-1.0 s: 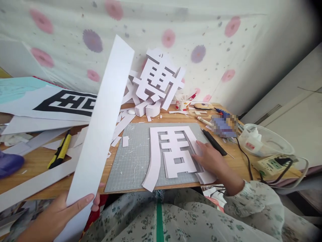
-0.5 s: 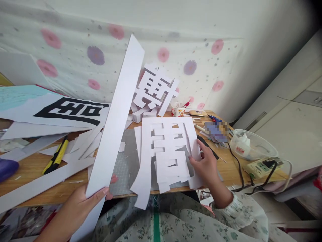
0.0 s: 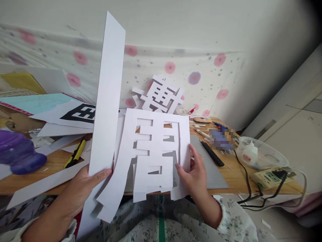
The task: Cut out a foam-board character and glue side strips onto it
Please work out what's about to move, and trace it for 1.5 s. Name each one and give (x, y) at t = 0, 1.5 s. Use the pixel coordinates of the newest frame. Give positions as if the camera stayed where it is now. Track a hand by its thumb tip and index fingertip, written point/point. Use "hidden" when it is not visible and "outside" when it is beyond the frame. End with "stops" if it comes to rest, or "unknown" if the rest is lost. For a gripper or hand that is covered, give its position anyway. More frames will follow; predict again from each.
long white foam-board strip: (106, 118) (37, 92)
white foam-board 周 character cutout: (155, 149) (125, 160)
white foam-board 周 character cutout: (151, 165) (185, 158)
left hand: (114, 168)/(113, 159) (80, 175)/(79, 167)
right hand: (178, 163)/(188, 145) (199, 155)/(201, 145)

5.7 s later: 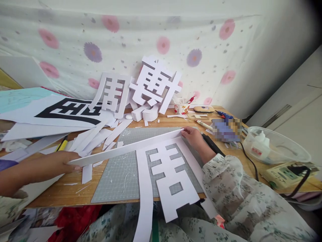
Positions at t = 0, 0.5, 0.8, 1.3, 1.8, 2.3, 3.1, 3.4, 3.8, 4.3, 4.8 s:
long white foam-board strip: (83, 161) (78, 169) (78, 163) (128, 144) (131, 147) (77, 163) (68, 166) (66, 167) (75, 163) (83, 160) (64, 168)
black utility knife: (213, 145) (213, 145) (213, 145) (213, 145) (213, 145) (213, 145) (213, 145) (213, 145) (213, 145) (213, 145) (220, 155)
left hand: (81, 165)/(78, 167) (73, 174)/(76, 176) unknown
right hand: (181, 132)/(179, 132) (182, 134)/(182, 136) (180, 135)/(180, 137) (179, 133)/(178, 136) (178, 133)/(178, 135) (179, 133)/(179, 135) (179, 135)/(180, 136) (179, 135)/(180, 137) (181, 136)/(179, 136) (187, 132)/(185, 129) (209, 143)/(203, 135)

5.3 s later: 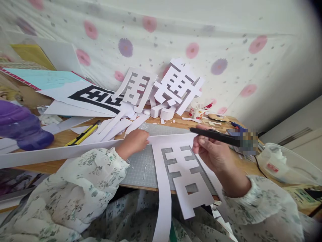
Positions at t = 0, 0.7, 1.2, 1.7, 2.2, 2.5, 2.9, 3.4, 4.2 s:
long white foam-board strip: (83, 149) (80, 151) (81, 151) (79, 151) (77, 151) (76, 151) (74, 151) (67, 150) (126, 191)
black utility knife: (219, 136) (172, 139) (169, 140) (165, 140) (165, 136) (165, 132) (208, 125) (220, 158) (220, 158)
left hand: (147, 140)/(145, 143) (147, 142)/(146, 143) (147, 141)/(146, 143) (147, 142)/(146, 143) (147, 142)/(147, 144) (147, 142)/(147, 145) (147, 142)/(147, 142) (146, 141)/(145, 141) (152, 182)/(143, 178)
right hand: (198, 140)/(198, 128) (158, 142)/(165, 142) (156, 142)/(163, 143) (154, 142)/(161, 148) (154, 140)/(161, 147) (154, 137)/(164, 144) (192, 121)/(194, 114) (224, 150)/(214, 143) (185, 183)/(177, 150)

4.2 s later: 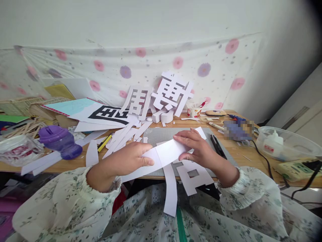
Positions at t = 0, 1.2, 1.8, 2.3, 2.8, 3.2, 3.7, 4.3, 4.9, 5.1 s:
long white foam-board strip: (138, 168) (112, 178) (72, 148) (1, 94) (53, 107) (65, 90) (97, 115) (106, 118) stops
white foam-board 周 character cutout: (189, 169) (189, 169) (189, 169) (189, 169) (189, 169) (189, 169) (189, 169) (189, 169) (190, 158) (191, 157)
short white foam-board strip: (176, 147) (186, 156) (186, 156) (187, 156) (186, 156) (187, 156) (182, 158) (183, 149) (180, 138) (181, 138)
left hand: (154, 161)/(149, 161) (124, 162)/(120, 166) unknown
right hand: (178, 160)/(171, 139) (180, 163)/(174, 152) (181, 166)/(174, 155) (181, 166)/(173, 155) (181, 166)/(173, 156) (180, 166)/(174, 155) (199, 160)/(192, 147) (210, 166)/(205, 156) (222, 167)/(217, 161) (220, 154)/(220, 149)

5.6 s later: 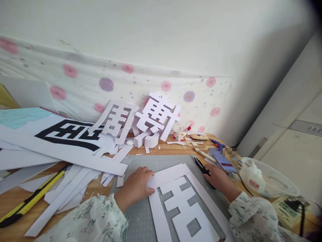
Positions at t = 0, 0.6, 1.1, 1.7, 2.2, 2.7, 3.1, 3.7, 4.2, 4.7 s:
white foam-board 周 character cutout: (183, 204) (182, 201) (180, 196) stops
short white foam-board strip: (168, 175) (165, 173) (164, 170) (162, 166) (160, 163) (160, 162) (167, 163) stops
left hand: (152, 190)/(154, 178) (152, 188)/(152, 178) (150, 179)/(151, 171) (148, 176)/(150, 168) (146, 173)/(148, 165) (144, 170)/(149, 159) (147, 167)/(154, 164) (147, 169)/(150, 166) (146, 170)/(147, 173) (146, 169)/(149, 170)
right hand: (208, 173)/(203, 167) outside/(201, 214) (205, 235)/(200, 211) (202, 234)/(198, 210) (210, 220)/(207, 202) (210, 221)/(205, 204) (192, 164)/(188, 155) (187, 159)/(186, 160) stops

